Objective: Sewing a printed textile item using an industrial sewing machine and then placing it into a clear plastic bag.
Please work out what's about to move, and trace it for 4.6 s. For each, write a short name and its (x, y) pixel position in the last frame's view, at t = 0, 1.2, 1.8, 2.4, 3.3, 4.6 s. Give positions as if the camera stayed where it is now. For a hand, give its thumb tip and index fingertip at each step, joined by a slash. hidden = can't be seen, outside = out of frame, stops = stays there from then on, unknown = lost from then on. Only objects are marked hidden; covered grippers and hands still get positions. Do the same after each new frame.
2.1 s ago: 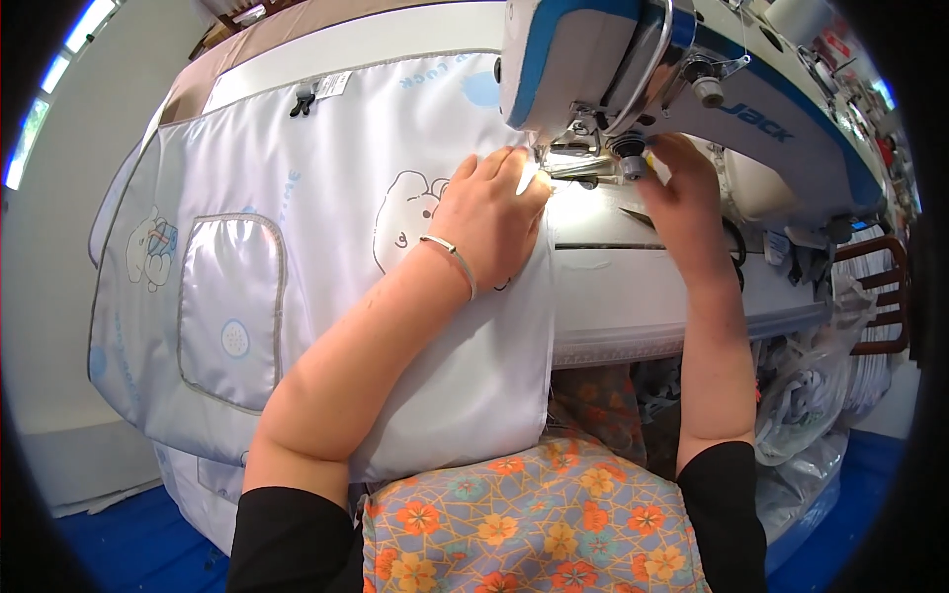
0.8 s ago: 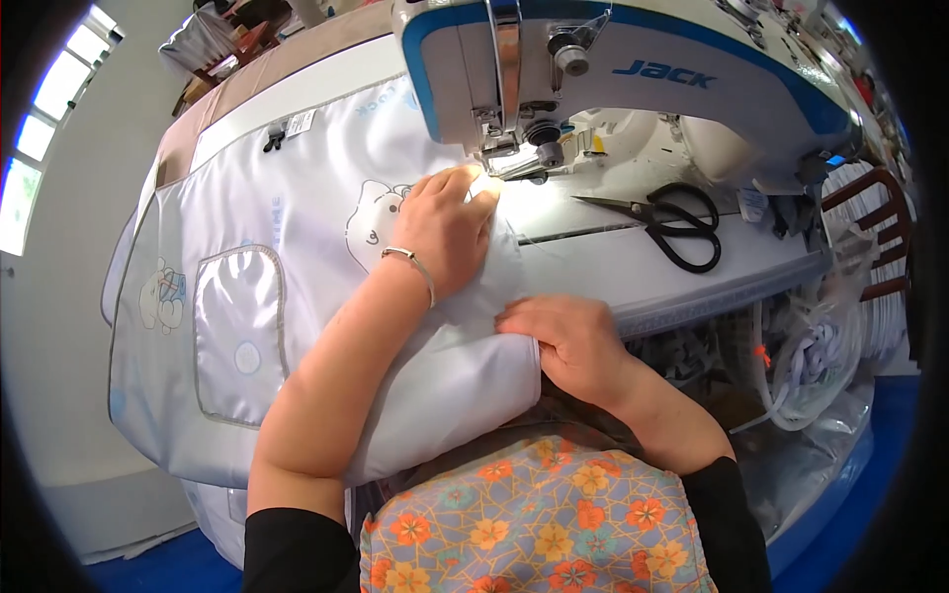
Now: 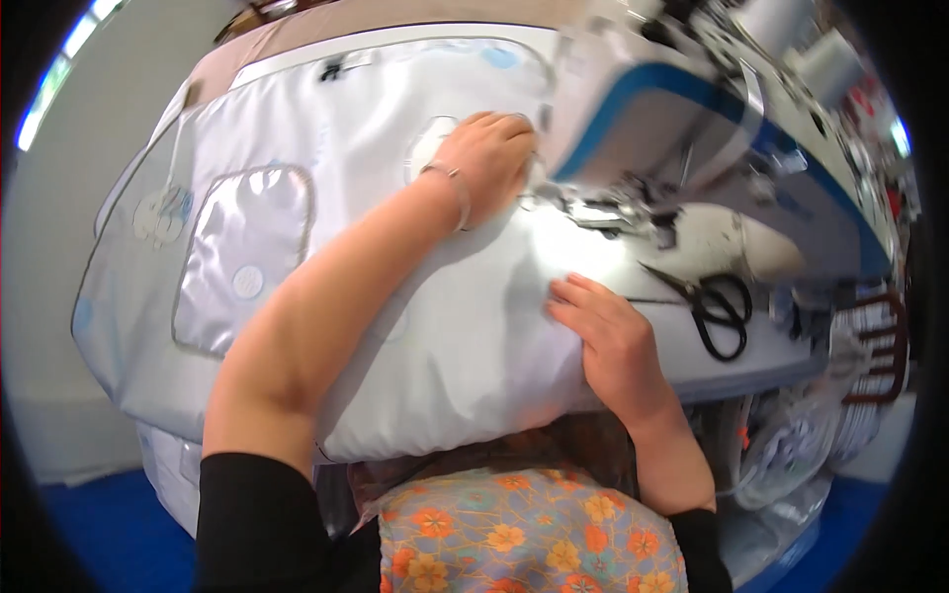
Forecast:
bear-printed fabric cover with clear plastic panel: (348, 215) (295, 264) (292, 269) (285, 275) (296, 285) (326, 323)
black scissors: (704, 301) (685, 398) (590, 319) (553, 294) (664, 369) (743, 313)
left hand: (516, 164)/(528, 153) (433, 274)/(442, 265) (432, 233)/(440, 225) (439, 225)/(442, 216) (518, 529)/(523, 518) (155, 431)/(166, 415)
right hand: (587, 325)/(559, 309) (678, 455)/(695, 384) (616, 380)/(610, 306) (557, 342)/(561, 271) (649, 409)/(661, 365) (523, 493)/(518, 478)

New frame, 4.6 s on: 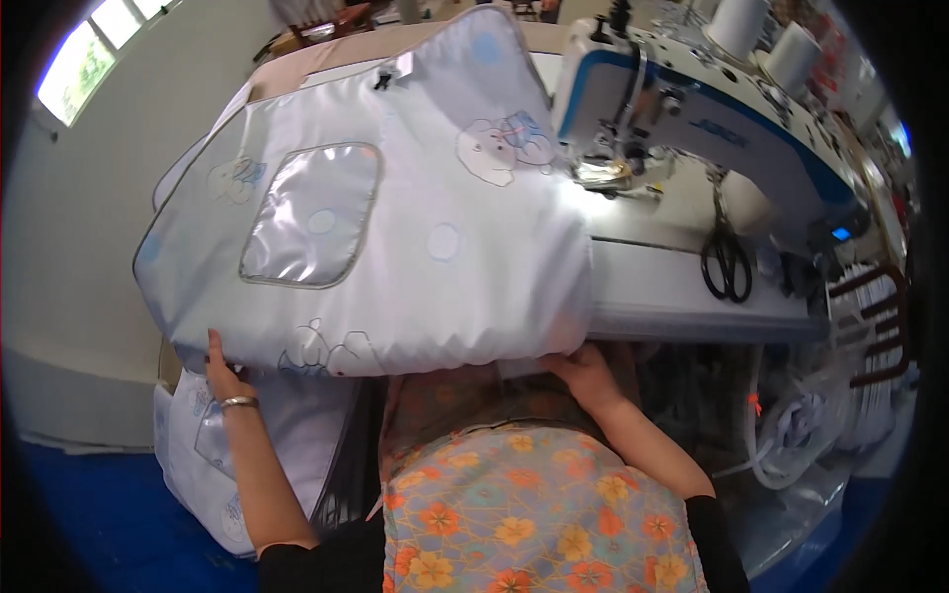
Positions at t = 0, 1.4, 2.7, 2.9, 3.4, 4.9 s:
bear-printed fabric cover with clear plastic panel: (393, 222) (433, 193) (402, 170) (413, 169) (441, 172) (443, 160)
left hand: (209, 334)/(219, 331) (226, 204)/(207, 210) (220, 114)/(212, 131) (201, 80)/(204, 90) (262, 84)/(255, 100) (569, 203)/(574, 186)
right hand: (545, 366)/(539, 357) (584, 294)/(568, 275) (410, 344)/(400, 337) (580, 406)/(567, 399) (540, 365)/(538, 364) (567, 291)/(557, 279)

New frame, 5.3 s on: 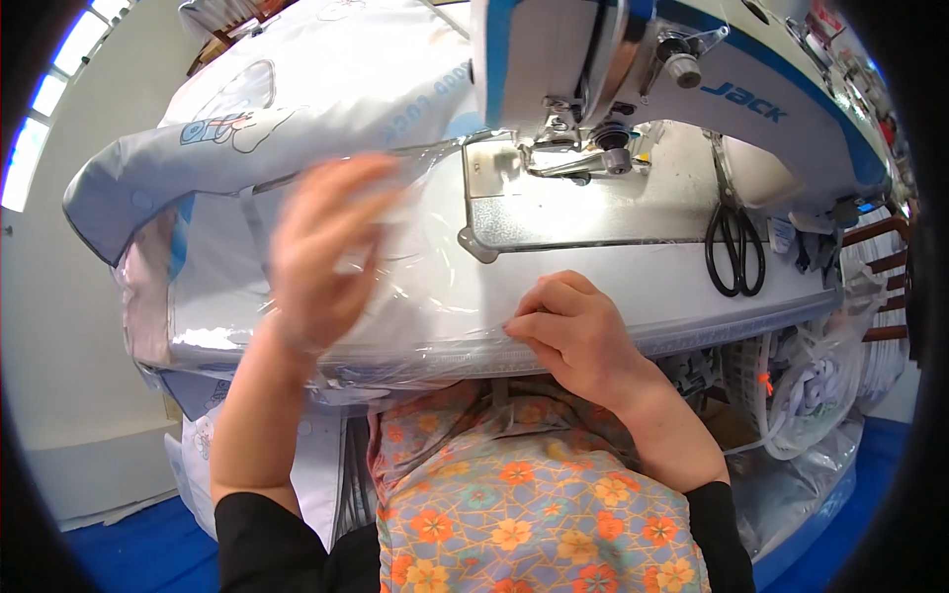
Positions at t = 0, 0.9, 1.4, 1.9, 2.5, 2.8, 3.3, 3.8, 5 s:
bear-printed fabric cover with clear plastic panel: (326, 141) (298, 259) (278, 296) (301, 263) (309, 238) (322, 214) (303, 209) (294, 234) (318, 279)
left hand: (358, 233)/(381, 187) (152, 339)/(157, 342) (84, 423)/(96, 421) (110, 422)/(117, 414) (92, 377)/(93, 370) (95, 354)/(97, 347) (102, 356)/(104, 356) (105, 363)/(105, 364) (93, 319)/(92, 319)
right hand: (522, 344)/(511, 334) (370, 471)/(369, 470) (501, 569)/(506, 576) (521, 510)/(517, 515) (520, 447)/(523, 447) (532, 395)/(530, 402) (450, 245)/(426, 210) (452, 484)/(451, 470) (533, 552)/(526, 545)

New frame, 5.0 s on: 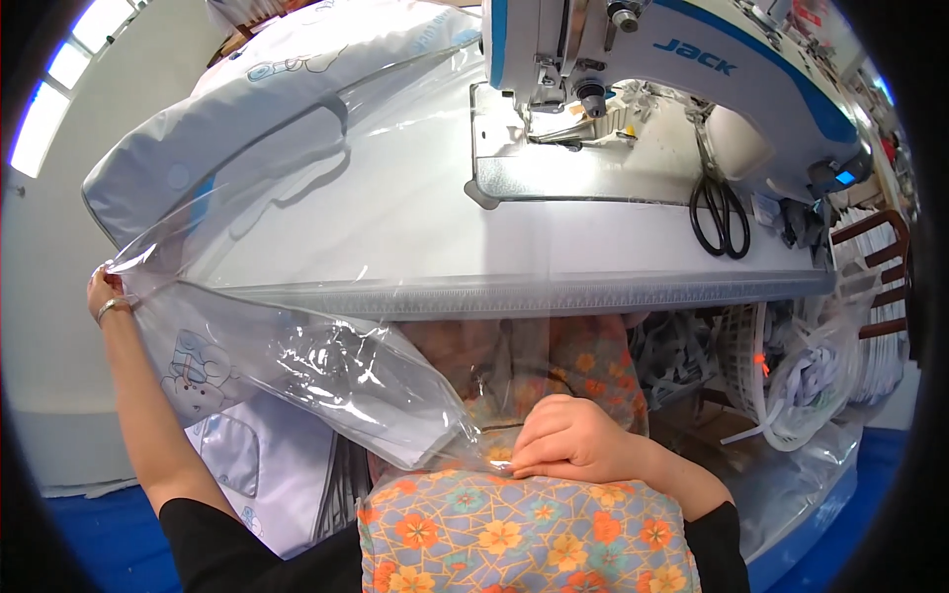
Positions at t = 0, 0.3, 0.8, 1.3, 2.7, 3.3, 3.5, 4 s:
bear-printed fabric cover with clear plastic panel: (326, 215) (330, 195) (314, 188) (297, 188) (325, 178) (336, 172) (329, 192) (330, 183)
left hand: (102, 263)/(100, 264) (101, 234)/(98, 237) (81, 148)/(81, 148) (132, 51)/(140, 47) (503, 196)/(531, 163) (520, 164)/(532, 142) (521, 178)/(529, 150) (529, 171)/(528, 153)
right hand: (521, 476)/(513, 467) (523, 400)/(518, 390) (522, 273)/(516, 261) (499, 178)/(490, 169) (518, 262)/(497, 239) (515, 273)/(497, 258) (540, 262)/(521, 249) (537, 240)/(522, 227)

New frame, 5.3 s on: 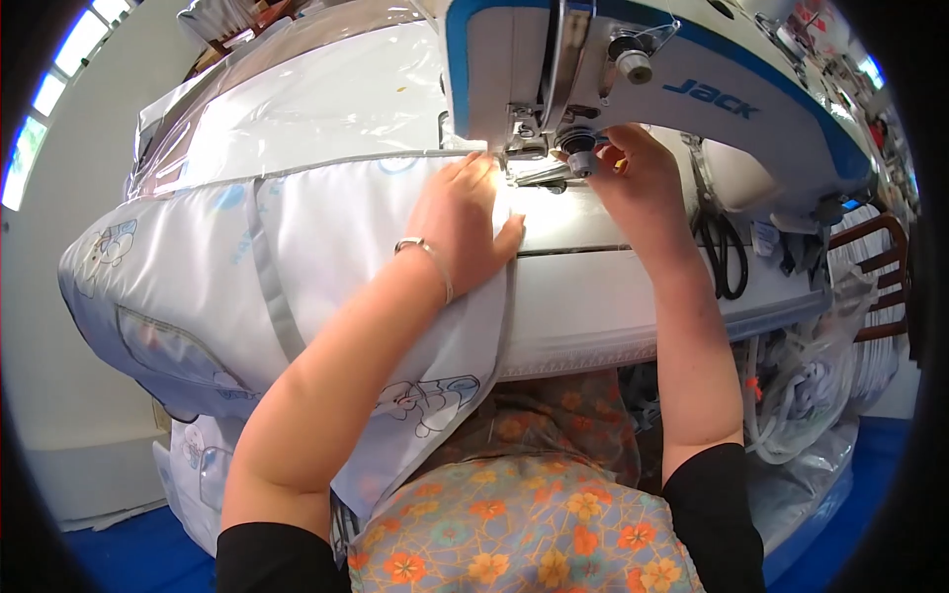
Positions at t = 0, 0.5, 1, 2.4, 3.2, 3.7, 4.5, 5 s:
bear-printed fabric cover with clear plastic panel: (304, 245) (282, 256) (255, 264) (212, 266) (188, 257) (297, 7) hidden hidden
black scissors: (715, 234) (710, 227) (555, 284) (728, 283) stops
bear-printed fabric cover with clear plastic panel: (200, 474) (200, 474) (200, 474) (200, 474) (200, 474) (200, 474) (217, 458) (87, 488)
left hand: (509, 216)/(489, 171) (476, 203)/(481, 164) (437, 194)/(445, 154) (77, 293)/(55, 296) (151, 2)/(151, 11) outside (273, 427)/(266, 419) (67, 419)/(59, 393)
right hand: (578, 158)/(583, 136) (724, 269)/(730, 231) (554, 273)/(503, 295) (338, 392)/(291, 383) (367, 419)/(337, 399) (287, 86)/(303, 73) (350, 403)/(296, 369) (293, 512)/(263, 451)

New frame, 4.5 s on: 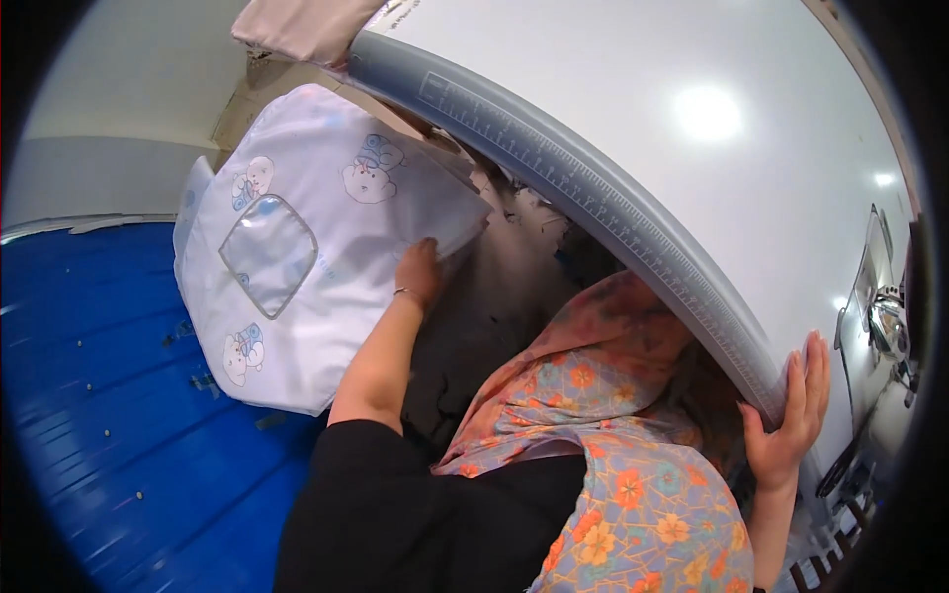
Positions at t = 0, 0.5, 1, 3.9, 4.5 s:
bear-printed fabric cover with clear plastic panel: (319, 245) hidden hidden (750, 559) hidden
right hand: (760, 401)/(797, 350) (683, 534)/(748, 450) (827, 475)/(814, 479) (815, 508)/(850, 492) unknown

